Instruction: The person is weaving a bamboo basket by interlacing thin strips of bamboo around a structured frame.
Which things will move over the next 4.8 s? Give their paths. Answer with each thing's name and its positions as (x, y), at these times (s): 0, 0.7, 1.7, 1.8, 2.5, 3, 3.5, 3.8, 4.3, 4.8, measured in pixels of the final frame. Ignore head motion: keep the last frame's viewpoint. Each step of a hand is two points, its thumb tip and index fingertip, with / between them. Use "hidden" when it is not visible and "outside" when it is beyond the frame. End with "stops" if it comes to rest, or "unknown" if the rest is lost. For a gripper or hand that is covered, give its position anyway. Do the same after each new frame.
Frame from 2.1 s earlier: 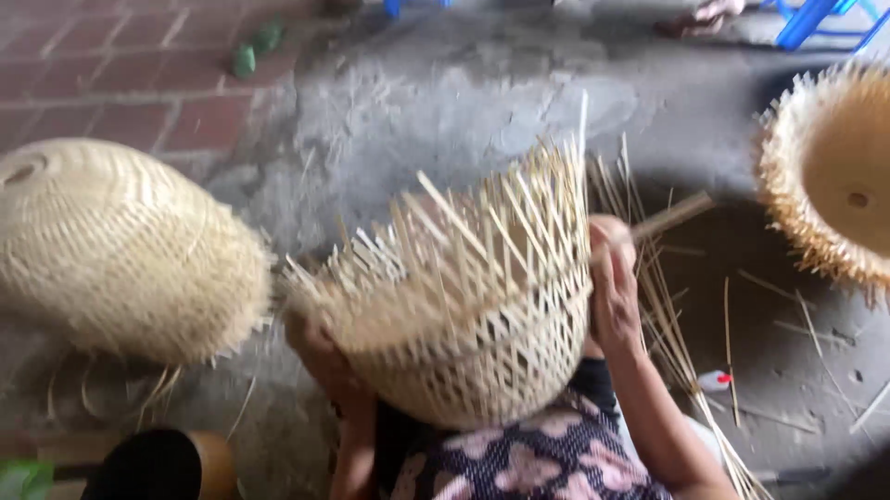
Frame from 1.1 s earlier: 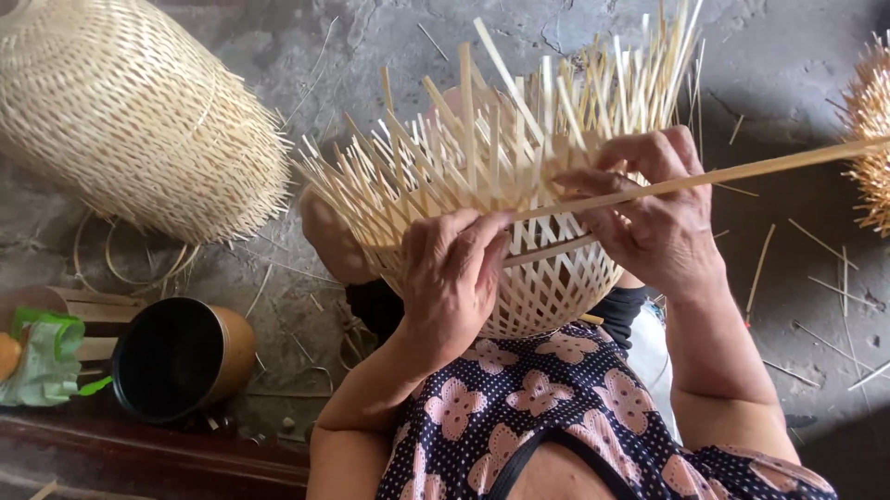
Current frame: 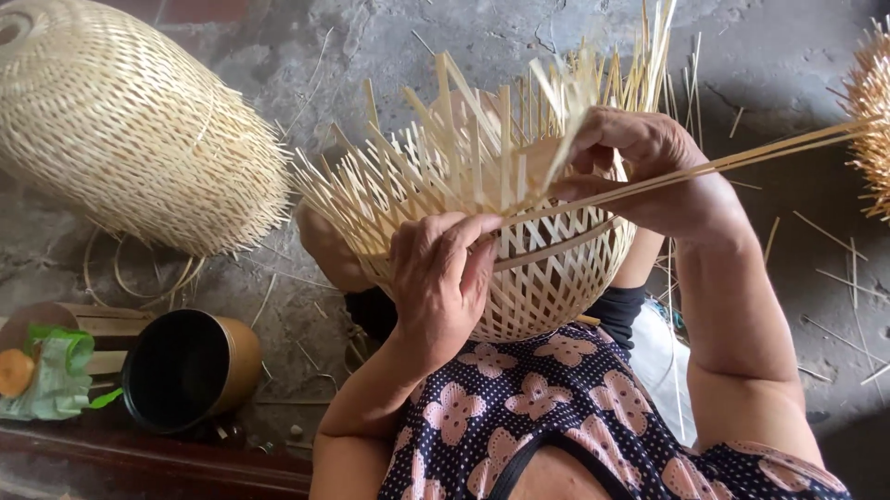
unfinished open-weave bamboo basket: (494, 211) (498, 213) (501, 213) (499, 210) (494, 215) (486, 220) (488, 216) (485, 217) (482, 227) (486, 214)
long thin bamboo weaving strips: (688, 172) (692, 183) (708, 192) (707, 185) (699, 184) (691, 194) (700, 199) (709, 226) (692, 207) (689, 220)
left hand: (492, 238)/(488, 216) (488, 238)/(482, 216) (492, 234)/(484, 213) (491, 234)/(483, 213) (493, 230)/(485, 213) (514, 226)/(498, 198) (537, 229)/(518, 217) (541, 237)/(509, 225) (515, 245)/(500, 224) (509, 239)/(490, 226)
right hand: (552, 194)/(567, 178) (561, 193)/(556, 164) (547, 198)/(546, 176) (546, 194)/(553, 182) (537, 195)/(555, 180) (542, 222)/(551, 209) (542, 196)/(558, 189) (551, 222)/(563, 189) (528, 227)/(536, 202) (525, 207)/(527, 185)

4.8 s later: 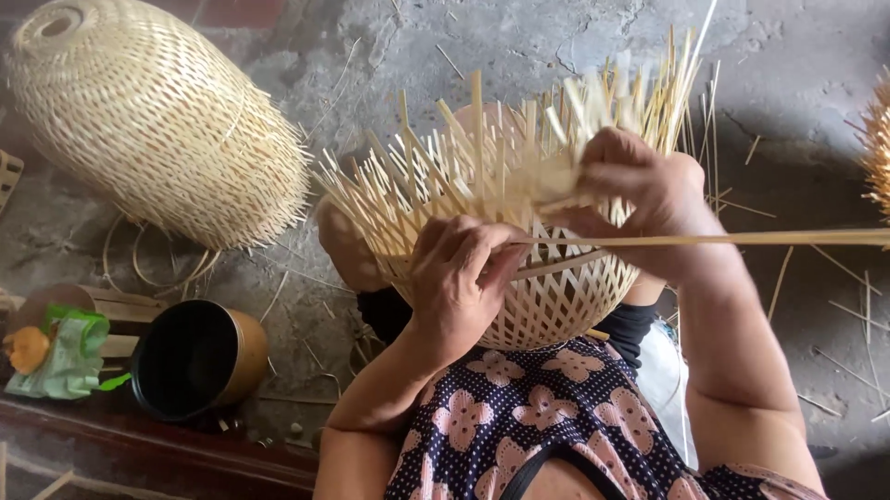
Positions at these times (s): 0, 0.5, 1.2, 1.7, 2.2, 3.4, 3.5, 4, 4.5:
long thin bamboo weaving strips: (709, 239) (717, 249) (719, 276) (693, 212) (707, 166) hidden hidden hidden hidden
left hand: (528, 248)/(511, 234) (528, 252)/(510, 239) (532, 256)/(516, 245) (520, 246)/(505, 241) (514, 239)/(509, 226) (548, 207)/(518, 215) (542, 205)/(512, 209) (529, 217)/(451, 169) (572, 301)/(532, 219)
right hand: (547, 217)/(549, 196) (539, 231)/(547, 214) (533, 238)/(530, 202) (540, 246)/(555, 232) (595, 190)/(608, 174) (590, 205)/(606, 208) (592, 207)/(608, 206) stops

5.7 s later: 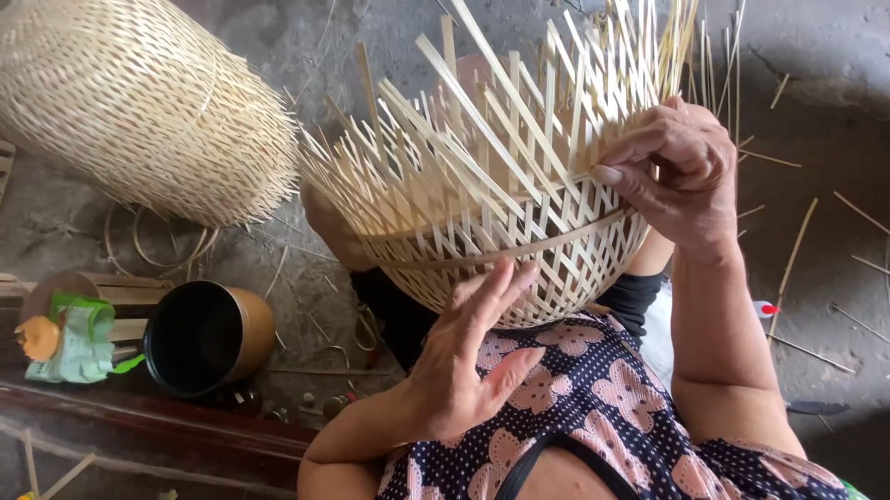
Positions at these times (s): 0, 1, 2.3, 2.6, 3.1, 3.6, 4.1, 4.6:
unfinished open-weave bamboo basket: (501, 194) (494, 201) (498, 205) (489, 208) (497, 212) (494, 212) (495, 211) (502, 211)
left hand: (544, 351)/(493, 270) (518, 276)/(478, 222) (474, 249)/(460, 250) (501, 238)/(479, 255) (465, 239)/(450, 234) (480, 219)/(459, 203) (514, 251)/(470, 224) (469, 277)/(397, 228)
right hand: (590, 168)/(614, 166) (590, 176)/(612, 175) (588, 180)/(611, 175) (588, 183)/(610, 180) (591, 184)/(610, 184) (589, 183)/(609, 182) (599, 177)/(614, 180) (604, 176)/(620, 176)

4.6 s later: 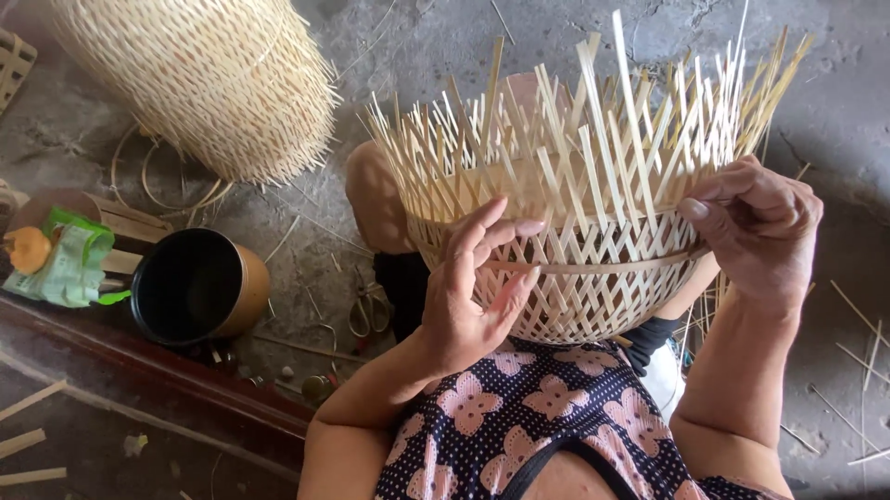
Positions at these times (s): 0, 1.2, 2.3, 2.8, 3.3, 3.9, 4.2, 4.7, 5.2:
unfinished open-weave bamboo basket: (567, 215) (571, 218) (577, 218) (584, 214) (582, 210) (575, 207) (588, 212) (590, 217) (583, 219)
left hand: (537, 269)/(496, 201) (463, 205)/(462, 199) (585, 185)/(570, 182) (583, 187)/(581, 155) (588, 312)/(588, 286) (626, 417)/(630, 404) (556, 248)/(555, 222) (566, 249)/(572, 237) (570, 242)/(583, 229)
right hand: (683, 204)/(698, 207) (681, 211)/(697, 208) (675, 218)/(695, 217) (674, 212)/(696, 212) (690, 212)/(707, 211) (680, 208)/(700, 209) (683, 216)/(701, 214) (605, 226)/(641, 174) (625, 230)/(641, 209)

